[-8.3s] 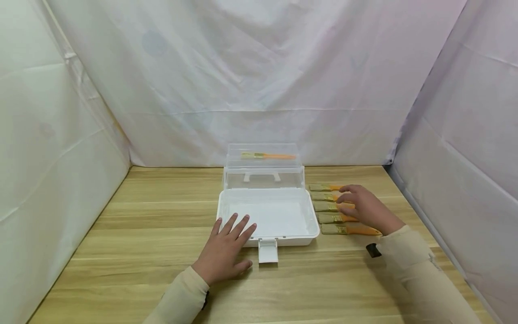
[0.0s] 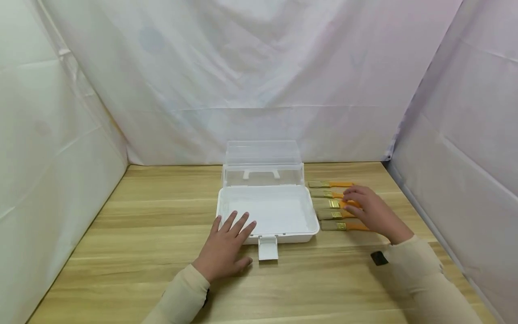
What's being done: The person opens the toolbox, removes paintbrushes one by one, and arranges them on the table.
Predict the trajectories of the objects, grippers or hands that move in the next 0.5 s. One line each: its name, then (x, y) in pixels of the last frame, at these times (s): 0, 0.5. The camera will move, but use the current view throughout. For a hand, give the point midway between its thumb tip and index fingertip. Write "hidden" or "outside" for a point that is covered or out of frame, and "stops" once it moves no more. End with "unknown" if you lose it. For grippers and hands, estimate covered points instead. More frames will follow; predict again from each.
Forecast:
right hand: (345, 207) (354, 233)

